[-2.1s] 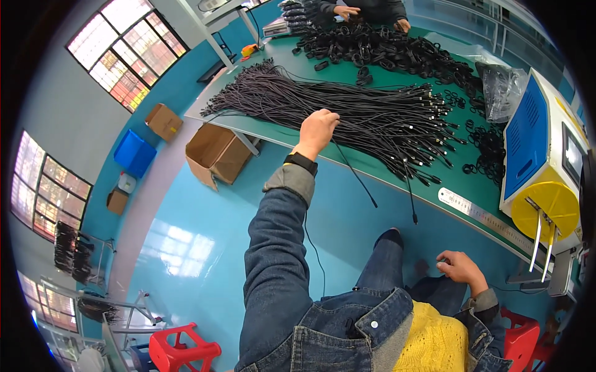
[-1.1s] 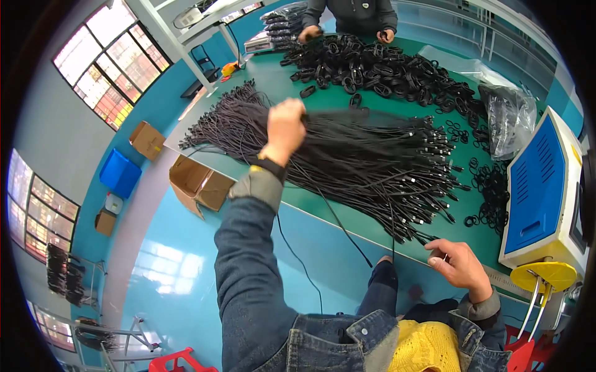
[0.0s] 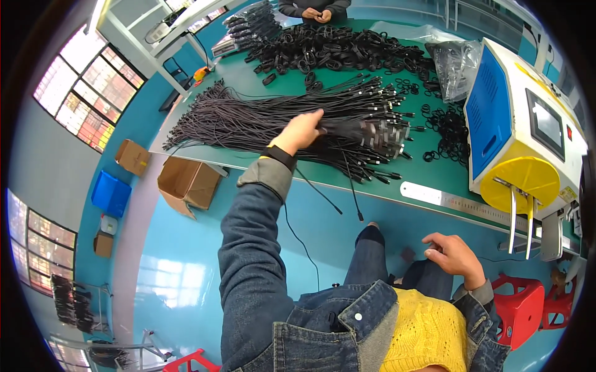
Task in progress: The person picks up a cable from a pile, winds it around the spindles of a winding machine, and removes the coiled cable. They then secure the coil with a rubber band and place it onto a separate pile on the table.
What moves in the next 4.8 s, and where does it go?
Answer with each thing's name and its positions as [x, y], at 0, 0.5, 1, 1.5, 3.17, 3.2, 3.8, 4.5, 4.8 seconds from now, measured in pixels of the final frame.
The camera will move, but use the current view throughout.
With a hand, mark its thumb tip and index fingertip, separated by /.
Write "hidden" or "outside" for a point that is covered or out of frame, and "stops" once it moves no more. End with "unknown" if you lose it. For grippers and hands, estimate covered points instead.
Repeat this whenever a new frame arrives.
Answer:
black cable: hidden hidden hidden hidden [493, 256] [497, 252] [512, 195] [503, 190] [505, 201]
bunch of straight black cables: [293, 126] [292, 126] [299, 128] [307, 120] stops
left hand: [321, 129]/[319, 116] [312, 144]/[318, 135] [285, 106]/[284, 105] [295, 93]/[288, 95] [460, 254]/[464, 249] [468, 251]/[471, 245] [504, 199]/[505, 193] [492, 194]/[497, 186] [493, 203]/[501, 192]

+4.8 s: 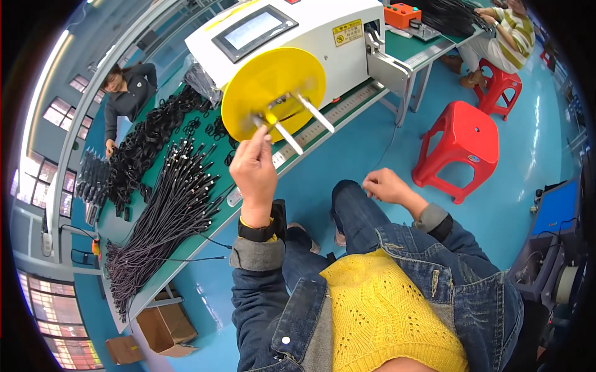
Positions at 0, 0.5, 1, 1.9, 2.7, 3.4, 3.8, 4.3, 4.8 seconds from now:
black cable: [276, 124] [299, 125] [311, 122] [307, 127] [306, 131] [310, 132] [311, 131] [309, 132] [306, 130]
left hand: [267, 138]/[262, 125] [283, 154]/[276, 138] [306, 140]/[299, 118] [306, 149]/[293, 133] [325, 150]/[302, 129] [307, 135]/[305, 129] [306, 144]/[303, 130] [301, 143]/[297, 133] [298, 142]/[295, 137]
right hand: [365, 184]/[366, 189] [362, 188]/[363, 193] [350, 157]/[352, 159] [322, 137]/[332, 132] [329, 164]/[332, 159] [328, 151]/[327, 147] [332, 139]/[332, 136] [331, 135]/[330, 129] [327, 131]/[332, 122]

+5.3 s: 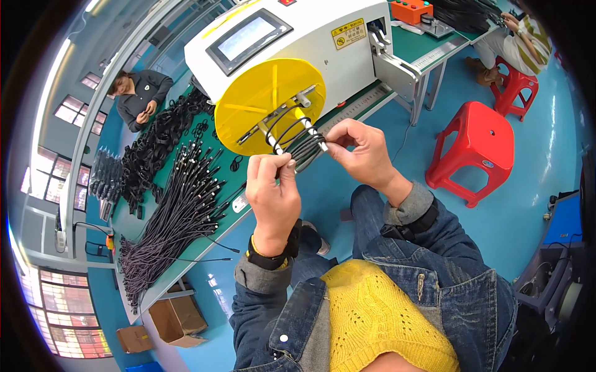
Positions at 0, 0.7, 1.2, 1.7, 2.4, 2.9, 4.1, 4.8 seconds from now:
black cable: [302, 144] [301, 146] [305, 142] [307, 141] [312, 140] [324, 196] [314, 247] [314, 237]
left hand: [293, 166]/[288, 165] [292, 164]/[284, 159] [297, 154]/[292, 156] [297, 143]/[274, 120] [314, 152]/[297, 152] [323, 198]/[314, 199] [327, 236]/[327, 249] [322, 242]/[330, 248]
right hand: [328, 148]/[332, 141] [300, 167]/[318, 133] [306, 155]/[321, 105] [306, 161]/[309, 94] [310, 146]/[317, 124] [330, 192]/[329, 181] [320, 234]/[318, 224] [317, 234]/[319, 231]

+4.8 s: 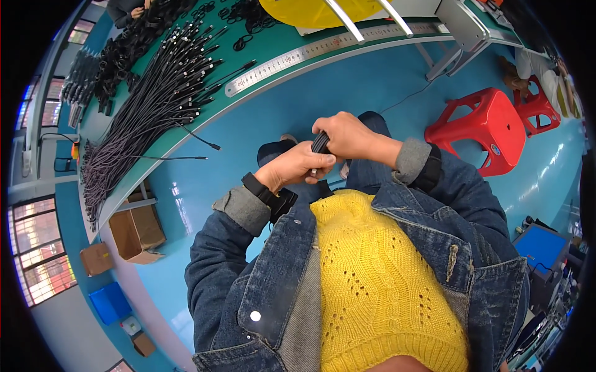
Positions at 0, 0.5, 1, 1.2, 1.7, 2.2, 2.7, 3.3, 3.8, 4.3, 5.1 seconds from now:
black cable: [319, 146] [322, 140] [315, 136] [311, 135] [312, 134] [315, 139] [316, 140] [313, 139] [314, 138] [309, 151] [280, 142]
left hand: [333, 152]/[336, 164] [316, 144]/[324, 142] [310, 138]/[312, 138] [308, 138]/[309, 139] [309, 141]/[306, 140] [303, 139]/[307, 139] [293, 134]/[305, 137] [307, 143]/[306, 144] [312, 139]/[305, 145] [325, 156]/[320, 159] [296, 153]/[292, 154]
right hand: [323, 143]/[326, 140] [336, 130]/[334, 129] [331, 131]/[329, 128] [330, 134]/[328, 129] [326, 134]/[329, 132] [321, 134]/[325, 135] [328, 133]/[330, 134] [328, 135]/[328, 133] [325, 134]/[327, 132] [316, 143]/[313, 136] [281, 136]/[277, 131]

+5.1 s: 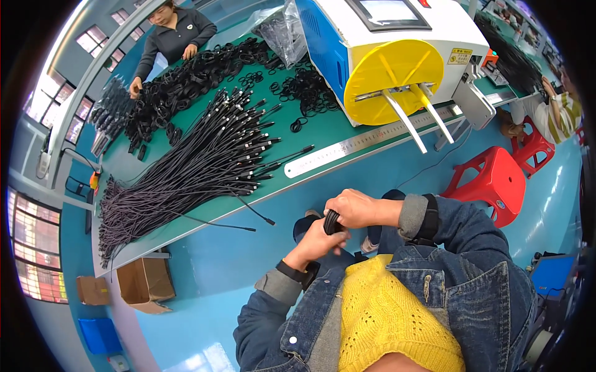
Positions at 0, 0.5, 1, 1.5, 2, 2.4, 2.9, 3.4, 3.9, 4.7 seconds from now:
black cable: [332, 222] [309, 218] [299, 206] [304, 201] [330, 204] [337, 211] [350, 215] [347, 209] [359, 221] [334, 202]
black rubber band: hidden hidden hidden hidden [350, 203] [365, 206] [356, 200] hidden hidden [336, 204]
left hand: [347, 232]/[343, 233] [328, 224]/[325, 221] [316, 209]/[313, 206] [323, 197]/[320, 197] [348, 201]/[347, 203] [353, 210]/[353, 211] [368, 221]/[362, 221] [372, 226]/[370, 210] [376, 230]/[373, 228] [325, 195]/[344, 180]
right hand: [333, 217]/[329, 212] [316, 211]/[310, 204] [313, 120]/[313, 119] [307, 124]/[310, 124] [354, 202]/[353, 206] [379, 206]/[369, 208] [371, 211]/[356, 193] [367, 194]/[358, 195] [347, 215]/[358, 205] [346, 207]/[345, 202]

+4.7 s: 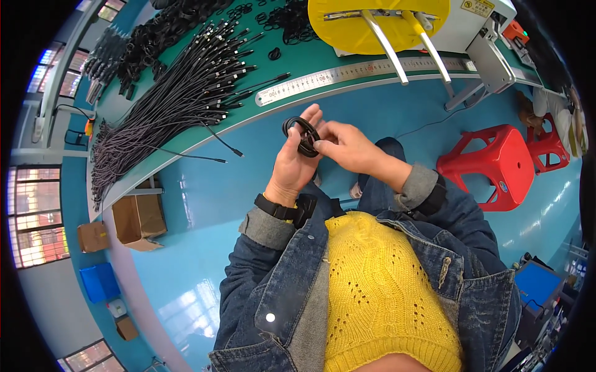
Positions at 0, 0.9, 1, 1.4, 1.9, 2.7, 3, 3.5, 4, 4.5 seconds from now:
black cable: [302, 136] [308, 130] [323, 122] [311, 127] [313, 127] [307, 137] [310, 133] [314, 141] [299, 145] [302, 143]
black rubber band: [304, 138] [310, 132] [324, 123] [314, 129] hidden hidden [311, 135] [305, 141] [300, 146] hidden
left hand: [289, 126]/[319, 113] [294, 122]/[320, 116] [298, 120]/[323, 116] [310, 123]/[315, 121] [311, 126]/[313, 127] [289, 111]/[307, 110] [289, 115]/[315, 111] [299, 116]/[316, 119] [276, 117]/[293, 125] [265, 117]/[289, 127]
right hand: [315, 142]/[317, 137] [325, 133]/[313, 135] [329, 132]/[317, 139] [327, 136]/[323, 137] [326, 145]/[327, 131] [319, 154]/[320, 148] [319, 151]/[321, 147] [324, 154]/[325, 148] [324, 145]/[331, 137] [301, 162]/[309, 135]

